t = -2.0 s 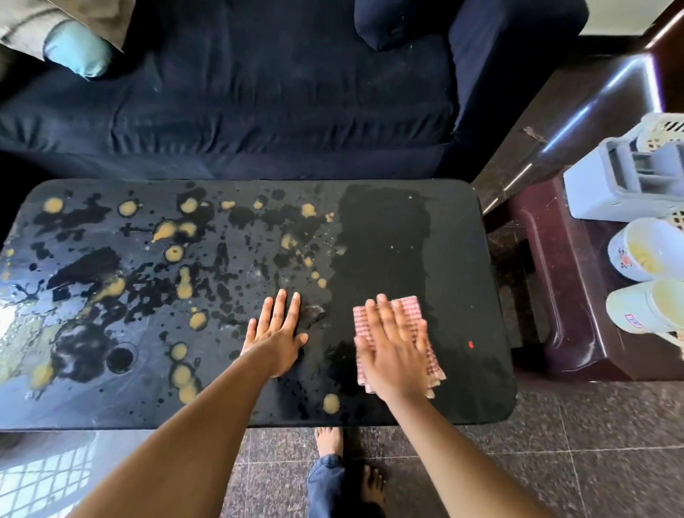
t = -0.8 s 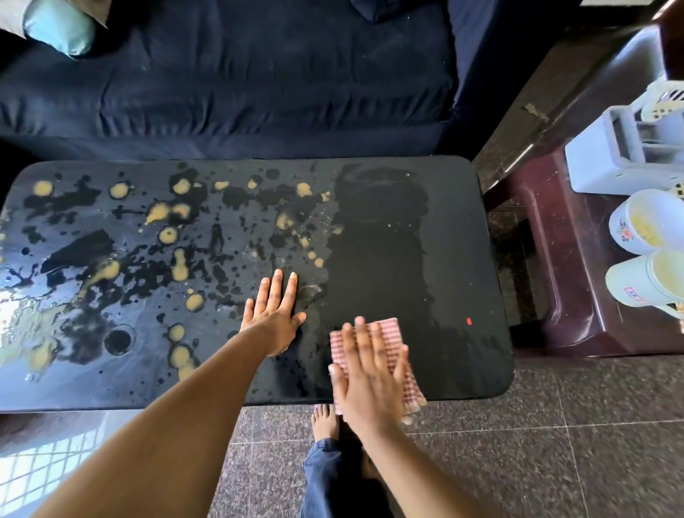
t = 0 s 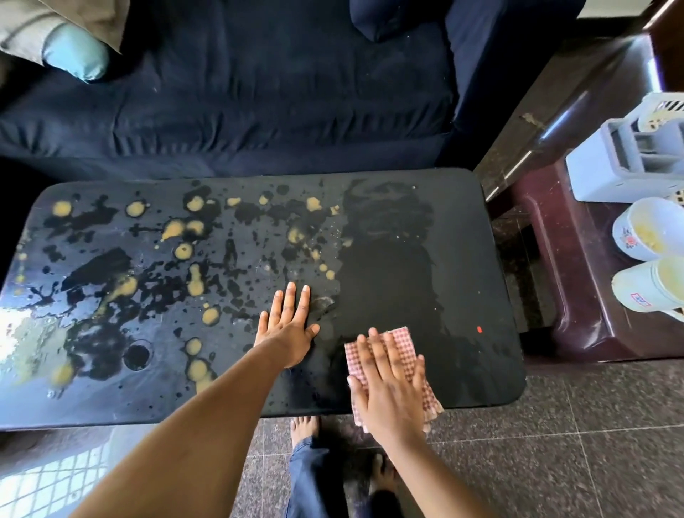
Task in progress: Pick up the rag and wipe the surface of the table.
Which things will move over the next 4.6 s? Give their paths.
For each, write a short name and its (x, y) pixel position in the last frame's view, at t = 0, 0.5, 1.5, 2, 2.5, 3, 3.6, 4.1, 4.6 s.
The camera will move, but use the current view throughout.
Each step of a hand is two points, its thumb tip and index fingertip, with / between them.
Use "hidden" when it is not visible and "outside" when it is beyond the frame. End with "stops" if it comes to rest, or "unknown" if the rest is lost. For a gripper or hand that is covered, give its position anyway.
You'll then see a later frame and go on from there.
red and white checkered rag: (390, 377) (365, 334) (362, 195) (351, 198) (324, 197) (313, 191) (292, 196) (302, 212) (313, 228)
left hand: (312, 320)/(303, 284) (301, 297)/(295, 264) (281, 219)/(277, 180) (280, 216)/(259, 177) (271, 222)/(253, 177) (263, 238)/(252, 179) stops
right hand: (350, 379)/(361, 341) (345, 311)/(351, 295) (337, 181)/(356, 158) (324, 180)/(346, 157) (296, 185)/(315, 156) (286, 182)/(301, 156) (265, 196)/(269, 169) (276, 212)/(281, 186) (288, 229)/(296, 202)

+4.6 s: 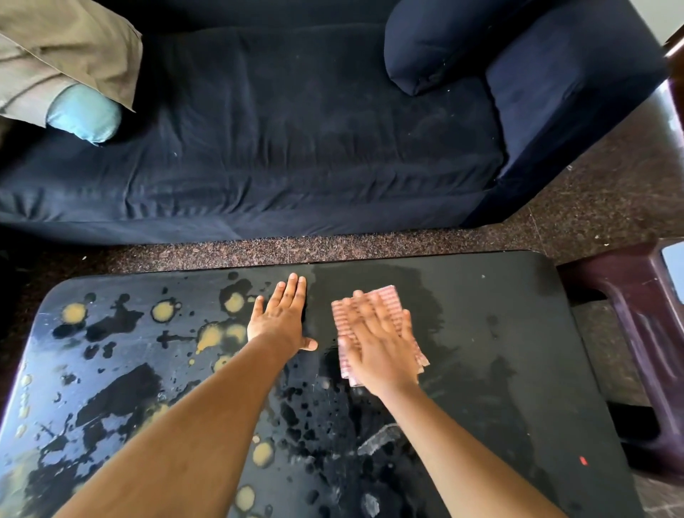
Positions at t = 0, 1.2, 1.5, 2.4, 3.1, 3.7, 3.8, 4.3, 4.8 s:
red and white checkered rag: (376, 334) (406, 380) (375, 400) (388, 445) (424, 466) (417, 496) (372, 507) outside outside
left hand: (317, 342)/(298, 274) (315, 344)/(298, 275) (316, 343)/(299, 276) (317, 342)/(298, 278) (324, 503)/(307, 437) outside/(308, 452) stops
right hand: (347, 336)/(352, 300) (375, 371)/(392, 338) (342, 407)/(351, 362) (349, 448)/(363, 400) (393, 474)/(397, 424) (375, 490)/(391, 441) outside/(339, 465) outside/(356, 489) outside/(361, 505)

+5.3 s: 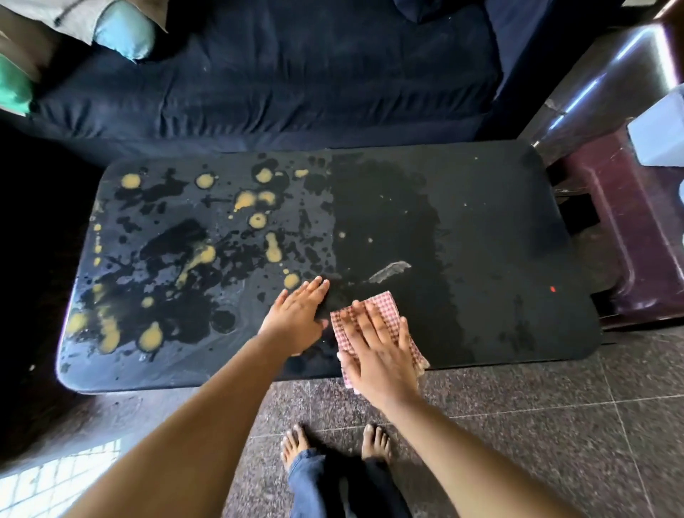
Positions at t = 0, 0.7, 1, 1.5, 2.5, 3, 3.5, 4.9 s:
red and white checkered rag: (375, 340) (367, 349) (334, 352) (357, 359) (335, 158) (321, 161) (326, 163) (325, 212)
left hand: (327, 315)/(325, 271) (268, 361)/(252, 307) (270, 358)/(254, 305) (266, 330)/(260, 295) (238, 171)/(243, 141) (233, 173)/(243, 140) (234, 182)/(245, 143) (237, 188)/(246, 147)
right hand: (344, 353)/(348, 316) (337, 347)/(357, 315) (299, 373)/(314, 329) (329, 343)/(333, 318) (308, 158)/(320, 132) (296, 162)/(308, 136) (300, 165)/(309, 139) (298, 222)/(306, 193)

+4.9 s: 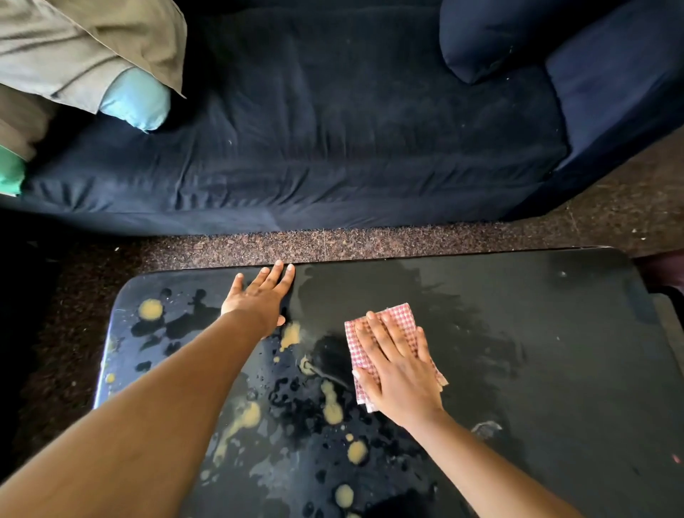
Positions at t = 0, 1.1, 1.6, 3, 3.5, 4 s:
red and white checkered rag: (391, 355) (365, 362) (346, 383) (362, 431) (395, 456) (406, 474)
left hand: (279, 313)/(288, 261) (301, 413)/(276, 349) (299, 414)/(280, 350) (300, 419)/(283, 350) stops
right hand: (359, 369)/(365, 324) (330, 365)/(342, 325) (312, 396)/(316, 350) (335, 446)/(335, 400) (360, 471)/(364, 419) (372, 482)/(383, 428)

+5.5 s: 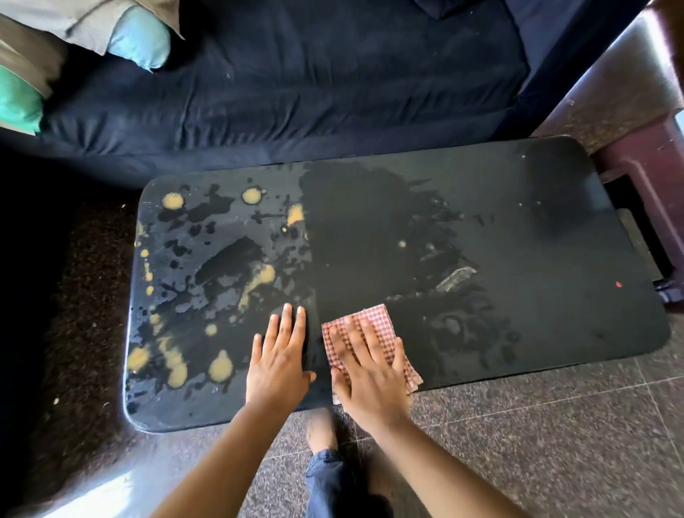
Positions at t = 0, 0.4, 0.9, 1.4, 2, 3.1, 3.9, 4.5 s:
red and white checkered rag: (367, 352) (364, 367) (361, 377) (353, 398) (404, 390) (309, 183) (269, 181) (268, 179)
left hand: (313, 364)/(294, 303) (314, 371)/(303, 309) (313, 373)/(302, 310) (301, 362)/(302, 309) (315, 376)/(303, 311) (237, 222)/(220, 169) (239, 234)/(219, 165) (238, 234)/(210, 164)
right hand: (336, 373)/(336, 330) (333, 387)/(333, 345) (328, 397)/(329, 356) (323, 445)/(329, 389) (381, 395)/(385, 375) (290, 174)/(299, 157) (239, 186)/(248, 155) (242, 181)/(244, 152)

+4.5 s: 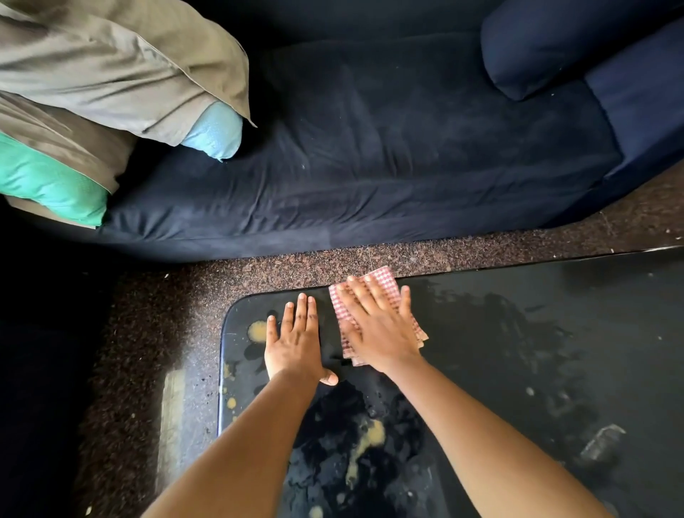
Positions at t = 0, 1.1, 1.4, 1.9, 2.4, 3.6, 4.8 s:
red and white checkered rag: (374, 315) (389, 318) (357, 321) (359, 335) (359, 354) (411, 388) (363, 452)
left hand: (335, 376)/(303, 293) (337, 378)/(295, 293) (324, 384)/(297, 293) (317, 386)/(297, 293) (317, 386)/(296, 292) (316, 389)/(297, 291) (312, 451)/(298, 389)
right hand: (345, 318)/(344, 281) (358, 324)/(361, 284) (322, 331)/(325, 289) (324, 346)/(327, 304) (327, 372)/(329, 332) (380, 400)/(386, 353) (331, 480)/(327, 425)

